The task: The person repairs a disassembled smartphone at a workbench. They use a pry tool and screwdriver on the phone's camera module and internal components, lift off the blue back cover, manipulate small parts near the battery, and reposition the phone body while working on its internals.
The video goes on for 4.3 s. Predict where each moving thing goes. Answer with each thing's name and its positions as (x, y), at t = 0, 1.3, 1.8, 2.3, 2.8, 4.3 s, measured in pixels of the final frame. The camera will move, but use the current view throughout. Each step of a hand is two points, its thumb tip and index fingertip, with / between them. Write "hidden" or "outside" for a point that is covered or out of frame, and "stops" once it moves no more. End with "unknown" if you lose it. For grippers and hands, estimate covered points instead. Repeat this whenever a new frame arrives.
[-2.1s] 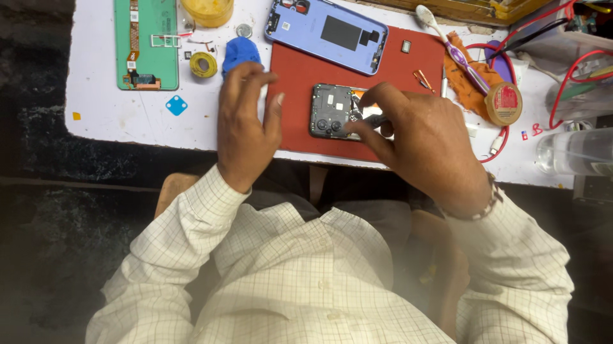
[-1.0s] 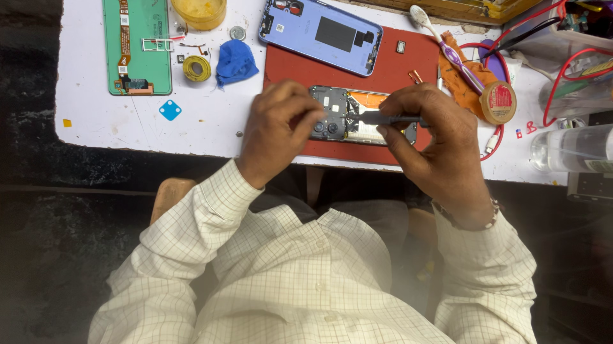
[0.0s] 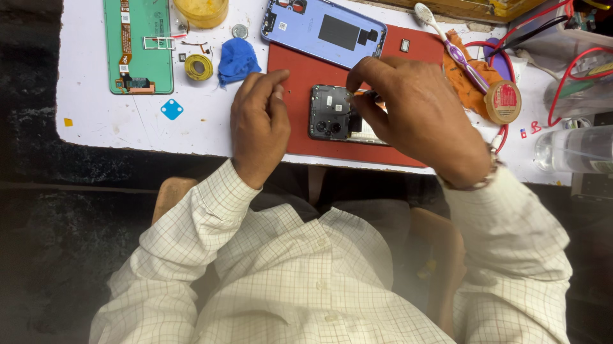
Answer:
grey precision screwdriver: (372, 98) (375, 112) (383, 107) (375, 103) (390, 87) (373, 76)
left hand: (276, 94)/(287, 75) (299, 108)/(299, 77) (302, 108)/(305, 88) (322, 118)/(314, 93) (300, 97)/(298, 85) (286, 93)/(282, 66)
right hand: (348, 101)/(355, 86) (384, 125)/(375, 112) (379, 118)/(380, 104) (374, 115)/(377, 97) (386, 94)/(393, 80) (361, 82)/(363, 49)

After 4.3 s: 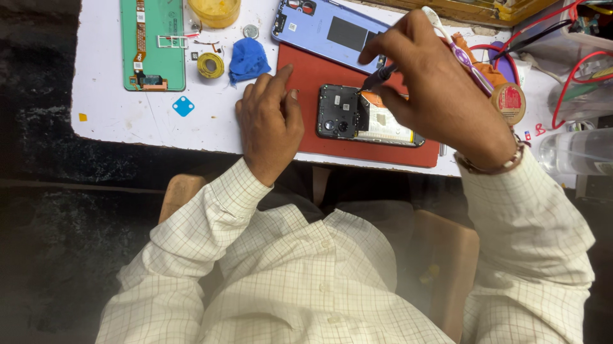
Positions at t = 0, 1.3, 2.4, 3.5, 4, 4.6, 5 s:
grey precision screwdriver: (379, 76) (383, 84) (391, 83) (381, 131) (376, 129) (358, 123) (361, 120)
left hand: (292, 94)/(289, 67) (304, 100)/(299, 73) (300, 101)/(298, 74) (301, 95)/(301, 84) (301, 94)/(298, 74) (297, 89)/(288, 63) (298, 89)/(289, 62)
right hand: (367, 82)/(370, 50) (377, 95)/(382, 84) (386, 92)/(392, 72) (378, 141)/(381, 115) (375, 139)/(374, 114) (347, 142)/(350, 106) (349, 129)/(351, 108)

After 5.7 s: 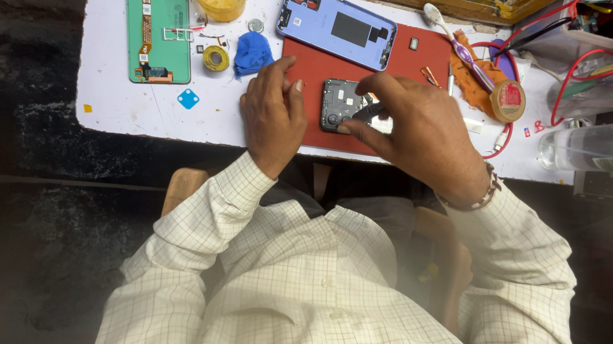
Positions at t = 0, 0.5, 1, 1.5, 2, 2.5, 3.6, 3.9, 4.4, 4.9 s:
grey precision screwdriver: (367, 113) (370, 120) (353, 88) (362, 115) (352, 113) (346, 107) (346, 105) (348, 110) (358, 87) (363, 93)
left hand: (298, 85)/(293, 60) (295, 88)/(297, 72) (324, 101)/(321, 90) (310, 91)/(307, 83) (308, 88)/(304, 74) (304, 87)/(301, 69) (302, 87)/(300, 68) (300, 84)/(300, 68) (310, 104)/(310, 79) (308, 90)/(304, 89)
right hand: (353, 127)/(364, 98) (376, 132)/(363, 117) (350, 97)/(357, 78) (360, 125)/(361, 105) (344, 124)/(350, 103) (326, 119)/(339, 94) (330, 119)/(332, 87) (331, 126)/(338, 97) (362, 101)/(356, 83) (357, 104)/(359, 80)

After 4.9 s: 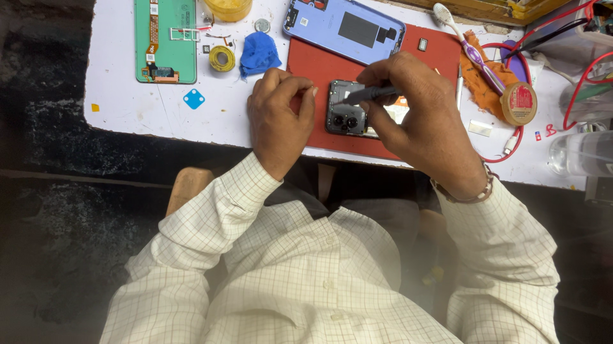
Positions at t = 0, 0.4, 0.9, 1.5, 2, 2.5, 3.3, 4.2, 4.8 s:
grey precision screwdriver: (370, 94) (365, 99) (355, 91) (355, 88) (354, 95) (366, 80) (369, 86) (373, 76) (361, 71)
left hand: (314, 90)/(310, 88) (307, 92)/(307, 82) (296, 88)/(300, 68) (296, 89)/(300, 64) (297, 90)/(301, 66) (312, 100)/(314, 79) (320, 106)/(320, 85) (311, 91)/(311, 79) (306, 86)/(309, 73)
right hand: (363, 105)/(366, 80) (363, 107)/(364, 84) (339, 93)/(340, 76) (330, 102)/(349, 58) (350, 105)/(347, 84) (356, 94)/(363, 77) (358, 98)/(366, 77) (361, 85)/(370, 60) (340, 69)/(355, 56)

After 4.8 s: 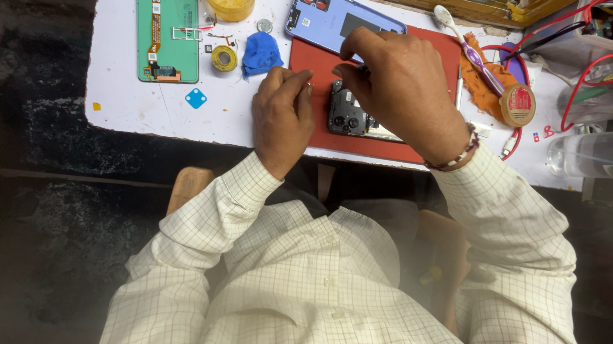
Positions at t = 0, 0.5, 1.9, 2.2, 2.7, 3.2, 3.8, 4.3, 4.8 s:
grey precision screwdriver: (362, 72) (369, 73) (356, 74) (356, 76) (368, 76) (375, 69) (375, 65) (360, 55) (359, 59)
left hand: (307, 86)/(310, 73) (306, 87)/(309, 73) (306, 85)/(308, 69) (306, 87)/(308, 70) (323, 101)/(319, 75) (314, 89)/(314, 83) (311, 88)/(310, 76) stops
right hand: (341, 70)/(355, 57) (367, 85)/(369, 61) (349, 81)/(351, 53) (348, 94)/(350, 58) (369, 87)/(363, 72) (367, 77)/(371, 53) (364, 73)/(369, 52) (350, 75)/(351, 40) (346, 72)/(351, 38)

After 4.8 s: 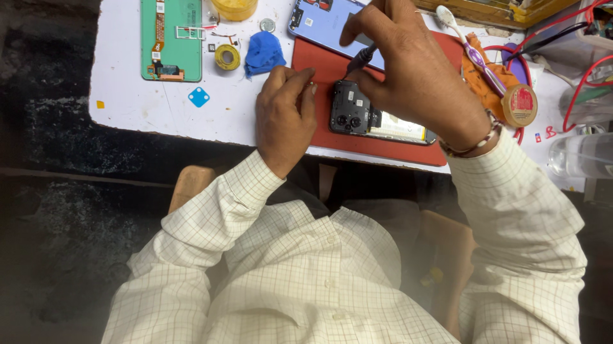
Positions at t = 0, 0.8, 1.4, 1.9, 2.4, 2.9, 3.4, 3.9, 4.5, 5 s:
grey precision screwdriver: (361, 59) (366, 67) (393, 67) (389, 68) (378, 62) (376, 64) (387, 61) (363, 74) (479, 71) (463, 88)
left hand: (310, 87)/(311, 71) (324, 93)/(317, 72) (315, 87)/(315, 78) (313, 87)/(313, 73) (312, 86)/(312, 70) (311, 88)/(311, 72) (312, 88)/(312, 71) (327, 93)/(320, 74) (314, 89)/(314, 75) (349, 144)/(345, 74)
right hand: (348, 72)/(354, 38) (363, 79)/(362, 61) (387, 75)/(393, 55) (385, 76)/(387, 52) (371, 83)/(372, 43) (362, 79)/(364, 37) (376, 70)/(377, 48) (360, 85)/(362, 68) (474, 74)/(488, 65) (455, 97)/(468, 88)

